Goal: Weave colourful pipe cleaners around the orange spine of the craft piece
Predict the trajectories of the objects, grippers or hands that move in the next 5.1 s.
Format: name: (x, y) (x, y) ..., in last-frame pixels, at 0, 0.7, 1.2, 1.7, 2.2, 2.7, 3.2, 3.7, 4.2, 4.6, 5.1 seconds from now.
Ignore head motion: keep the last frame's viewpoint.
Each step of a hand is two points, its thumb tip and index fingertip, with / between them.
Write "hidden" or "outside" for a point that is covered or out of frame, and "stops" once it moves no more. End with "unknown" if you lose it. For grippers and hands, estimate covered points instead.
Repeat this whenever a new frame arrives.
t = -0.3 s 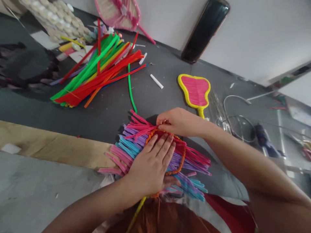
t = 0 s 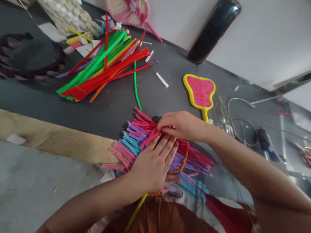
multicoloured woven pipe cleaner fan with orange frame and yellow handle: (160, 157) (162, 158) (164, 161) (163, 161) (165, 162) (165, 162) (161, 158) (172, 159) (169, 170) (177, 200) (172, 133)
left hand: (183, 178)/(177, 143) (177, 169)/(174, 151) (160, 161)/(170, 147) (154, 141)/(165, 138) (166, 145)/(176, 142) (174, 150)/(175, 142) (172, 130)/(173, 128) (190, 136)/(183, 131) (184, 154)/(180, 145) (187, 167)/(182, 147) (170, 120)/(169, 115)
right hand: (163, 128)/(160, 133) (174, 131)/(167, 126) (171, 138)/(167, 133) (174, 141)/(168, 136) (175, 137)/(171, 136) (188, 135)/(181, 136) (185, 140)/(179, 138) (209, 122)/(194, 128) (195, 136)/(187, 137) outside/(225, 168) (253, 115)/(237, 106)

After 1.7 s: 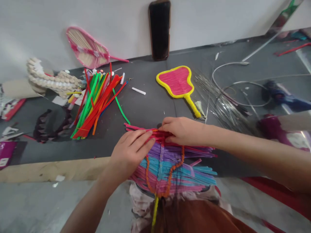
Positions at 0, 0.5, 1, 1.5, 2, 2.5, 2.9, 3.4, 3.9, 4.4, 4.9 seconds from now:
multicoloured woven pipe cleaner fan with orange frame and yellow handle: (161, 161) (161, 161) (163, 160) (161, 158) (159, 156) (159, 167) (148, 190) (159, 133) (158, 132) (160, 130) (158, 129)
left hand: (146, 146)/(155, 140) (153, 146)/(163, 140) (166, 148)/(167, 139) (162, 130)/(164, 127) (163, 132)/(161, 129) (163, 150)/(161, 142) (139, 162)/(140, 147) (148, 124)/(150, 119) (147, 117)/(155, 107) (149, 122)/(159, 107) (149, 120)/(158, 106)
right hand: (167, 138)/(162, 136) (166, 135)/(164, 135) (177, 128)/(172, 131) (178, 134)/(172, 134) (176, 112)/(174, 121) (166, 131)/(167, 132) (238, 127)/(192, 150) (200, 91)/(190, 88) (157, 107)/(146, 106) (157, 98)/(157, 99) (165, 88)/(155, 74)

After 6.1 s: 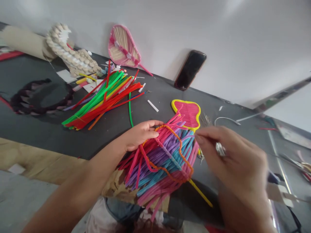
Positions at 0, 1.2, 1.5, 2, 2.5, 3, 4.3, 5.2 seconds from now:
left hand: (162, 135)/(166, 125) (164, 132)/(167, 128) (163, 130)/(167, 127) (162, 139)/(169, 125) (164, 140)/(167, 122) (165, 133)/(166, 131) stops
right hand: (197, 140)/(193, 140) (168, 130)/(165, 129) (167, 133)/(161, 132) (172, 130)/(166, 127) (169, 129)/(168, 130) (172, 125)/(172, 127) (168, 130)/(164, 131) (239, 103)/(236, 101)

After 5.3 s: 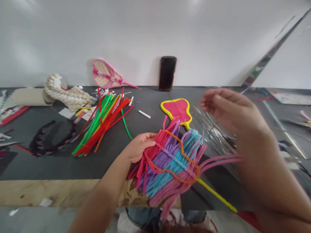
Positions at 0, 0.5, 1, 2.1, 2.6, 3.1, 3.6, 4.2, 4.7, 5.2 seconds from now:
multicoloured woven pipe cleaner fan with orange frame and yellow handle: (170, 156) (169, 158) (167, 158) (169, 157) (166, 162) (167, 159) (171, 169) (169, 191) outside (168, 215)
left hand: (158, 143)/(159, 137) (161, 145)/(164, 136) (161, 144)/(163, 137) (163, 146)/(166, 136) (161, 148)/(165, 138) (162, 148)/(164, 140) (163, 153)/(168, 143) (169, 171)/(177, 160) (163, 212)/(168, 194) (164, 187)/(166, 174)
right hand: (211, 98)/(206, 97) (174, 135)/(171, 135) (168, 144)/(161, 136) (168, 134)/(162, 133) (165, 147)/(159, 138) (164, 147)/(158, 138) (193, 119)/(186, 115) (174, 161)/(179, 160) (201, 177)/(184, 169) (188, 198)/(179, 182)

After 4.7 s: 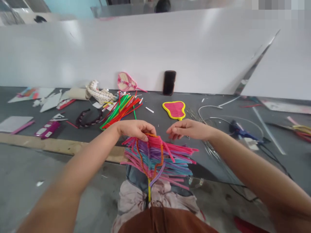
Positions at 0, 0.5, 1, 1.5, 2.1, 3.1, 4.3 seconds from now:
multicoloured woven pipe cleaner fan with orange frame and yellow handle: (150, 157) (153, 151) (151, 145) (152, 144) (146, 138) (159, 128) (162, 134)
left hand: (150, 146)/(154, 141) (153, 139)/(156, 136) (154, 131)/(158, 129) (154, 130)/(158, 129) (143, 126)/(143, 123) (154, 120)/(155, 114) (159, 126)/(160, 119)
right hand: (172, 130)/(167, 134) (164, 141)/(162, 140) (162, 128)/(162, 133) (162, 128)/(165, 132) (177, 110)/(173, 114) (165, 108)/(162, 107) (165, 112)/(164, 117)

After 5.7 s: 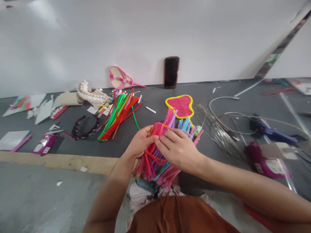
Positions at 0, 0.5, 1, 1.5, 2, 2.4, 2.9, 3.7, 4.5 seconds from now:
multicoloured woven pipe cleaner fan with orange frame and yellow handle: (164, 148) (166, 147) (150, 149) (152, 160) (157, 156) (159, 156) stops
left hand: (162, 138)/(162, 127) (161, 138)/(161, 128) (146, 137)/(149, 128) (156, 151)/(164, 146) (161, 141)/(166, 139) (164, 144)/(170, 140) (166, 144)/(172, 142) (167, 144)/(172, 142) (161, 145)/(164, 142)
right hand: (161, 145)/(157, 141) (158, 154)/(154, 147) (202, 129)/(194, 125) (184, 127)/(176, 128) (181, 143)/(171, 146) (182, 128)/(177, 129) (173, 139)/(180, 144) (174, 142)/(179, 146) (182, 130)/(172, 140)

